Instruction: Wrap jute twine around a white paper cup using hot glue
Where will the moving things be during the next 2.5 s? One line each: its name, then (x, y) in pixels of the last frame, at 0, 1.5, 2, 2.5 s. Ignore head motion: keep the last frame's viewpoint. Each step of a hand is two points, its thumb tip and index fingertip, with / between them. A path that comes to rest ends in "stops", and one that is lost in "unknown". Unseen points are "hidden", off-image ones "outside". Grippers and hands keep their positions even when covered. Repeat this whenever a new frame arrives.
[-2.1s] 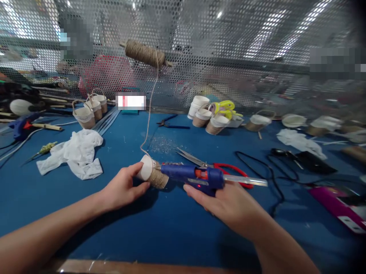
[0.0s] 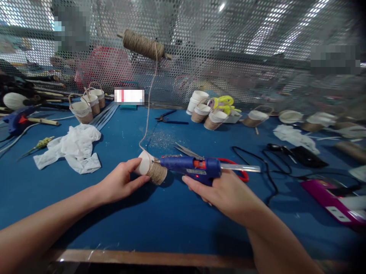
right hand: (183, 179)/(187, 188) (184, 183)/(184, 192) (182, 173)/(193, 188) (183, 184)/(201, 199)

